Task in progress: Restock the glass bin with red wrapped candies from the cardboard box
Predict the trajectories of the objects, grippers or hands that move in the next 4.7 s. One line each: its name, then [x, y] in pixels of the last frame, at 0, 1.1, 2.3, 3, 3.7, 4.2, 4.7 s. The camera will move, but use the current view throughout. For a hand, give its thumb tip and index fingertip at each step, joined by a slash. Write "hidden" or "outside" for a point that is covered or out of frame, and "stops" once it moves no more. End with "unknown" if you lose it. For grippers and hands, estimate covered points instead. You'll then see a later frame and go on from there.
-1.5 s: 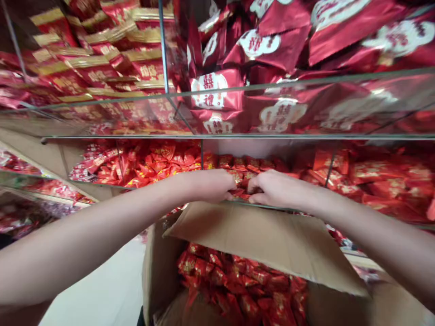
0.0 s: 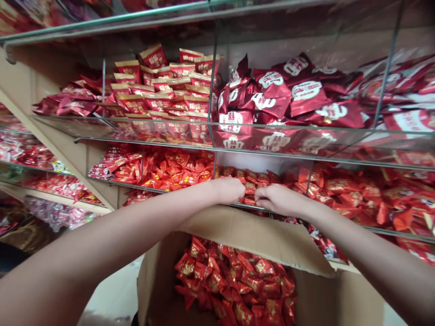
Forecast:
red wrapped candy: hidden hidden hidden [227, 281] [239, 276] [231, 269] [237, 277]
left hand: [236, 197]/[232, 203] [242, 200]/[242, 203] [234, 205]/[240, 206] [211, 306]/[224, 302] [234, 270]/[240, 263] [226, 259]/[232, 246] [227, 260]/[231, 259]
right hand: [258, 202]/[261, 207] [266, 201]/[259, 203] [274, 205]/[267, 204] [246, 278]/[234, 270] [252, 266]/[250, 266] [242, 307]/[233, 298] [249, 283]/[250, 283]

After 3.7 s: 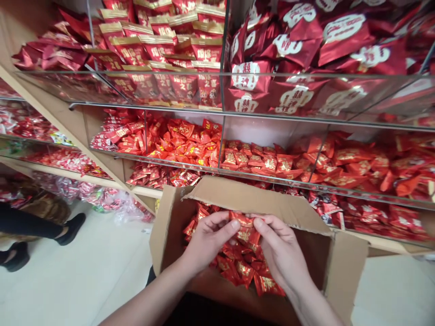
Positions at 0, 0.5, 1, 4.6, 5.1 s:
red wrapped candy: [245, 230] [239, 224] [243, 231] [242, 148] hidden
left hand: [241, 225]/[246, 220] [235, 216]/[239, 207] [235, 217]/[238, 217] unknown
right hand: [257, 222]/[256, 223] [248, 253]/[242, 244] [254, 236]/[255, 237] [239, 154]/[239, 154] [234, 252]/[226, 240]

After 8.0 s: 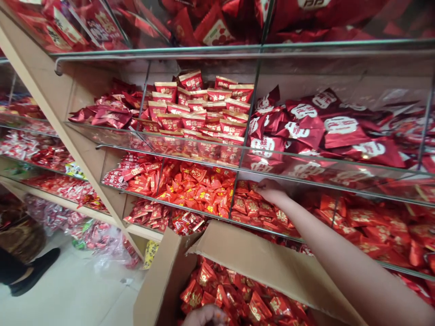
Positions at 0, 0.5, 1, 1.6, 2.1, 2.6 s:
red wrapped candy: hidden hidden hidden [260, 313] [270, 303] [252, 291]
right hand: [255, 188]/[257, 190] outside outside/[235, 322] [275, 297]/[269, 298] [293, 298]/[291, 301] [272, 313]/[271, 305]

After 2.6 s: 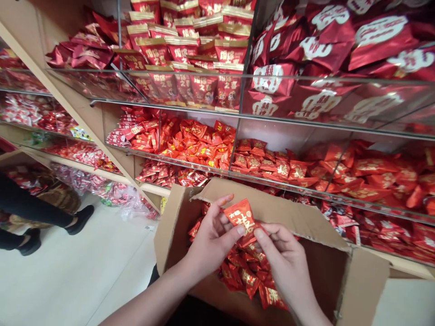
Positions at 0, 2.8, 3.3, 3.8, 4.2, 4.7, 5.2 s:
red wrapped candy: [242, 220] [268, 150] [267, 146] [268, 147] [270, 148] stops
right hand: [258, 235]/[258, 231] [268, 151]/[267, 149] [265, 154]/[265, 148] [252, 150]/[250, 141] [254, 153]/[251, 149] [244, 278]/[234, 253] [255, 258]/[253, 260]

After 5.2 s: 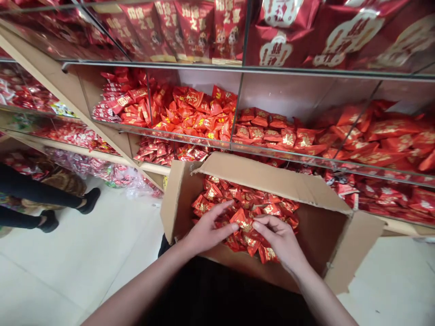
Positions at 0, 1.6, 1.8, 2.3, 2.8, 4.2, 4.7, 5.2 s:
red wrapped candy: [243, 223] [241, 196] [245, 191] [253, 193] [244, 187] [278, 119] [274, 120] [281, 117]
left hand: [235, 227]/[235, 204] [246, 198]/[250, 191] [253, 193]/[259, 190] [256, 200]/[261, 189] [245, 190]/[252, 193] [277, 123]/[278, 116] [271, 123]/[272, 114] [273, 124]/[284, 110]
right hand: [255, 224]/[253, 226] [244, 212]/[238, 209] [249, 203]/[246, 202] [255, 199]/[256, 207] [252, 201]/[253, 191] [282, 117]/[286, 112] [278, 121]/[280, 119] [280, 120]/[283, 117]

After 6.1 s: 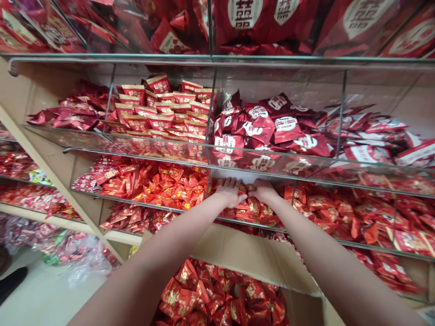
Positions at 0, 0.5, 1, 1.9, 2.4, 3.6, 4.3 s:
red wrapped candy: hidden hidden hidden [265, 324] outside [240, 298] [229, 273]
left hand: [247, 195]/[241, 181] [245, 193]/[239, 182] [249, 192]/[241, 177] outside/[231, 309] outside/[233, 307] [244, 322]/[241, 295] [228, 277]/[230, 288]
right hand: [249, 190]/[253, 188] [250, 188]/[251, 183] outside/[242, 306] outside/[277, 312] outside [253, 297]/[250, 307] [240, 304]/[230, 298]

